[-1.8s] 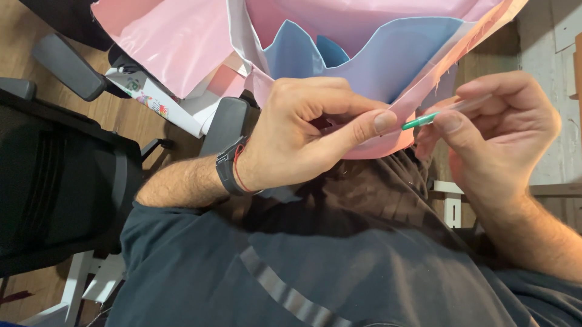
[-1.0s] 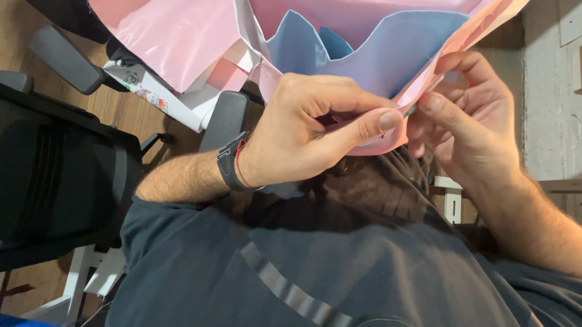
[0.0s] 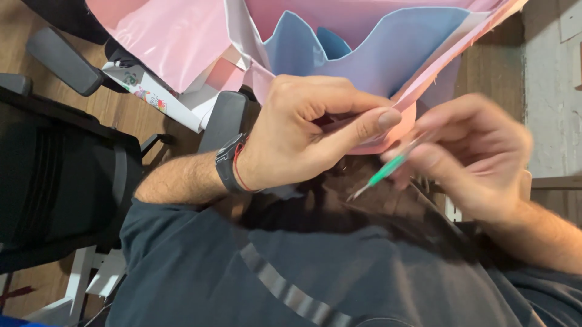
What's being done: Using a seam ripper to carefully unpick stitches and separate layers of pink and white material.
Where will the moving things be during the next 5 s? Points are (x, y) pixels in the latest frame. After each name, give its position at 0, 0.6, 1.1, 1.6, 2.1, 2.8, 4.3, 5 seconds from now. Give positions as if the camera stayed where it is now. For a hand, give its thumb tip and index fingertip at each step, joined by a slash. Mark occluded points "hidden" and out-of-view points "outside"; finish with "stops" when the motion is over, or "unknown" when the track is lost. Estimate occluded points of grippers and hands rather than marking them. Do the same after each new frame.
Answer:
green-handled seam ripper: (394, 164) (427, 118) (412, 121) (425, 132) (425, 131) (384, 175) hidden outside
pink and white sewn bag: (371, 53) (376, 54) (383, 56) (383, 54) (389, 65) (397, 58) outside (509, 28)
left hand: (389, 116)/(394, 107) (393, 114)/(395, 112) (398, 116)/(399, 110) (396, 109)/(398, 107) (403, 119)/(407, 113) (409, 114)/(410, 110) outside outside
right hand: (425, 146)/(428, 123) (460, 104)/(475, 93) (444, 106)/(445, 91) (460, 131)/(489, 115) (457, 121)/(474, 109) (415, 164)/(417, 150) outside outside

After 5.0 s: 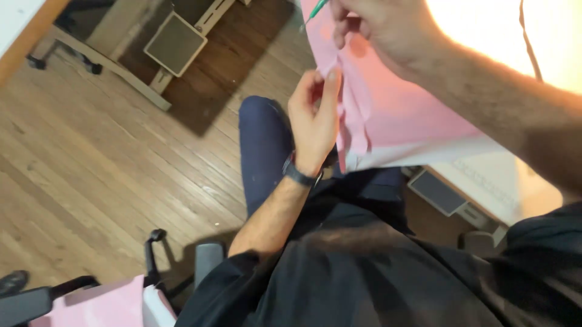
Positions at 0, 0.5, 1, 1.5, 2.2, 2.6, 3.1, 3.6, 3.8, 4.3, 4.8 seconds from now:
green-handled seam ripper: (319, 6) (352, 44) (344, 61) (338, 65) (340, 73) (339, 76) (338, 74) (342, 73) (341, 70) (340, 78) (342, 84)
pink and white sewn bag: (414, 100) (416, 80) (420, 78) (415, 82) (412, 82) (410, 85) (409, 85) (409, 86) (410, 86) (410, 87) (410, 80)
left hand: (337, 80)/(337, 91) (334, 92)/(338, 97) (335, 95)/(336, 102) (335, 97)/(337, 100) (334, 97)/(336, 101) (331, 98)/(334, 100) (330, 98)/(335, 101) (333, 98)/(335, 101) (334, 99)/(336, 104) (334, 98)/(336, 102) (332, 96)/(334, 99)
right hand: (344, 1)/(349, 16) (357, 16)/(352, 36) (335, 43)/(339, 17) (329, 51)/(333, 36) (334, 59)/(333, 45) (330, 61)/(330, 46) (326, 57)/(331, 43) (334, 54)/(341, 46) (332, 49)/(343, 45) (329, 58)/(336, 49) (336, 66)/(343, 53)

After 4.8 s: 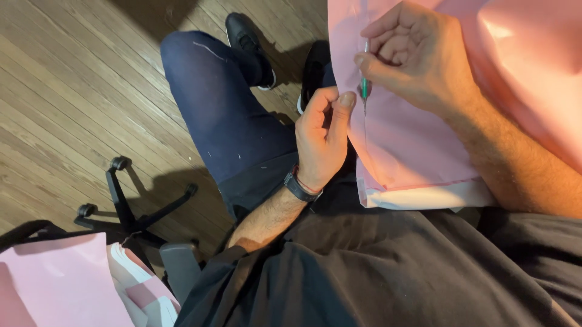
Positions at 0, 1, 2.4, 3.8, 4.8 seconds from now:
green-handled seam ripper: (365, 84) (364, 55) (366, 32) (352, 73) (361, 62)
pink and white sewn bag: (457, 100) (472, 72) (463, 67) (469, 67) (470, 66)
left hand: (350, 101)/(351, 101) (357, 98)/(353, 100) (360, 103)/(348, 116) (342, 111)/(343, 104) (350, 117)/(348, 116)
right hand: (361, 60)/(374, 40) (360, 28)/(368, 7) outside (354, 39)/(357, 32) (359, 31)/(367, 23)

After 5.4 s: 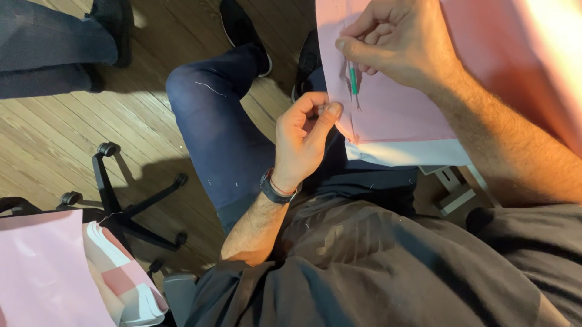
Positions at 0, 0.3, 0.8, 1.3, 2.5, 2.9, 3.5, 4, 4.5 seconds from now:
green-handled seam ripper: (353, 76) (349, 67) (348, 75) (348, 65) (351, 72) (342, 73) (340, 76) (342, 78) (342, 85)
pink and white sewn bag: (457, 64) (456, 63) (454, 64) (456, 60) (460, 82) (453, 81) (450, 69) stops
right hand: (346, 40)/(355, 32) (348, 28)/(355, 23) (349, 35)/(355, 34) (346, 35)/(353, 34) (362, 38)/(363, 47) (342, 52)/(354, 59) (338, 62)/(349, 60) (345, 61)/(356, 55) (336, 70)/(351, 59)

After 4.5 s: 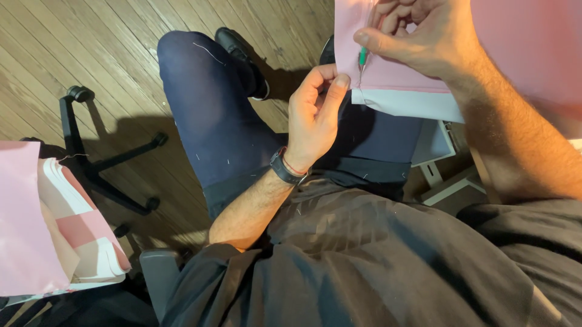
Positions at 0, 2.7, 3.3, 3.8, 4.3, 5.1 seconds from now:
green-handled seam ripper: (363, 54) hidden outside (394, 5) (398, 5) (392, 15)
pink and white sewn bag: (477, 45) (504, 40) (520, 43) (510, 35) (508, 34) (506, 38)
left hand: (343, 80)/(350, 73) (388, 49)/(379, 35) (383, 49)/(381, 42) (385, 47)/(378, 38) (374, 46)/(373, 43) (375, 49)/(373, 46)

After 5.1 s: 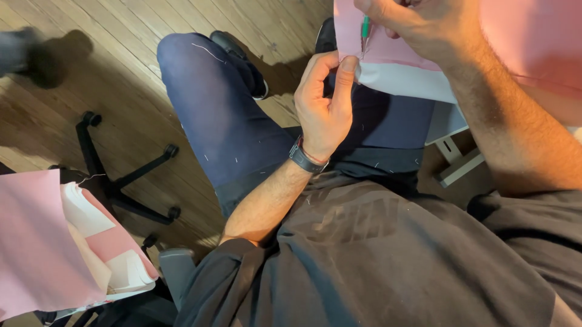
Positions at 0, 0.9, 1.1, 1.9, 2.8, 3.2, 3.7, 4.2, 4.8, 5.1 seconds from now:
green-handled seam ripper: (366, 25) (367, 20) (366, 16) (363, 26) (358, 32) (372, 21) (386, 3) outside (403, 2) (403, 6)
pink and white sewn bag: (482, 41) (484, 35) (485, 37) (484, 41) (480, 42) (487, 40) (480, 34) (521, 31) stops
left hand: (352, 63)/(350, 59) (350, 73)/(351, 72) (350, 70)/(351, 70) (354, 70)/(355, 71) (351, 72)/(353, 73) (352, 77)/(353, 79) (375, 45)/(374, 45) (380, 54)/(377, 54) (373, 60)/(377, 67) (375, 63)/(377, 67)
right hand: outside/(378, 11) outside/(371, 8) outside/(371, 6) outside/(363, 18) (357, 0)/(362, 21) outside/(378, 18) outside/(428, 3) outside outside outside

